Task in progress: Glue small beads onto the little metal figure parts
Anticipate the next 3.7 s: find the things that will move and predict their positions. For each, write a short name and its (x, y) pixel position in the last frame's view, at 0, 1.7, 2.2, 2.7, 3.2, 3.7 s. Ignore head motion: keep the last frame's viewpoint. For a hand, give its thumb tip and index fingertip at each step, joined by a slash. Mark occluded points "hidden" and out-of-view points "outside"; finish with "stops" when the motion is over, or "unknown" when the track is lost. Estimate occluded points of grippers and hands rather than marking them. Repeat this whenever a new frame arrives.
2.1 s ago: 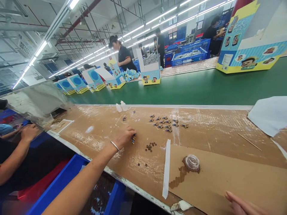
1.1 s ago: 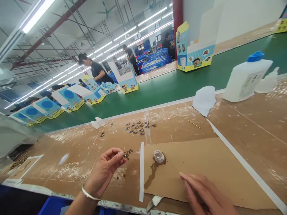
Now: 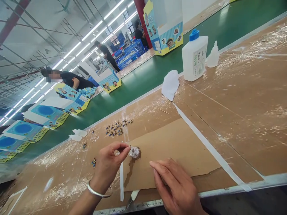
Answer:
small metal figure part: (130, 147) (100, 189) (99, 186) stops
left hand: (129, 148)/(129, 149) (97, 188)/(98, 191) (98, 186)/(98, 189) stops

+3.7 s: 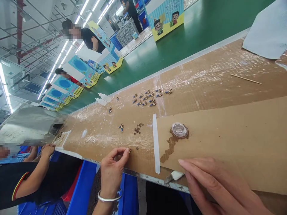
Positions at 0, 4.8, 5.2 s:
small metal figure part: (130, 150) (134, 106) (134, 106)
small metal figure part: hidden (117, 134) (132, 141)
left hand: (130, 150)/(128, 152) (119, 136)/(121, 133) (129, 144)/(130, 141)

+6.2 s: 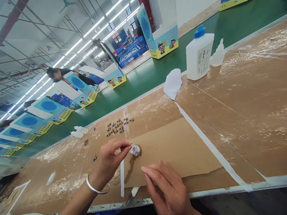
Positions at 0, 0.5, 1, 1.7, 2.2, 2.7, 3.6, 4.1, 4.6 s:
small metal figure part: (132, 146) (134, 146) (130, 149) (103, 178) (105, 177) (100, 181) (100, 184) (103, 181) (107, 176)
left hand: (129, 147)/(130, 147) (131, 147)/(132, 147) (127, 151)/(127, 151) (102, 179)/(102, 180) (102, 177)/(103, 179) (98, 183)/(101, 186) (97, 186)/(99, 190) (101, 182)/(103, 186) (104, 180)/(105, 180)

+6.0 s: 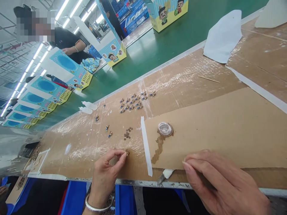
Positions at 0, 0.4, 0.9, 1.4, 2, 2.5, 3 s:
left hand: (125, 155)/(125, 156) (127, 155)/(127, 156) (125, 156)/(126, 157) (128, 157)/(129, 161) stops
right hand: (188, 164)/(186, 165) (190, 164)/(187, 166) (189, 165)/(185, 165) (138, 173)/(131, 163) (136, 173)/(132, 164) (133, 175)/(133, 164) (138, 171)/(131, 165)

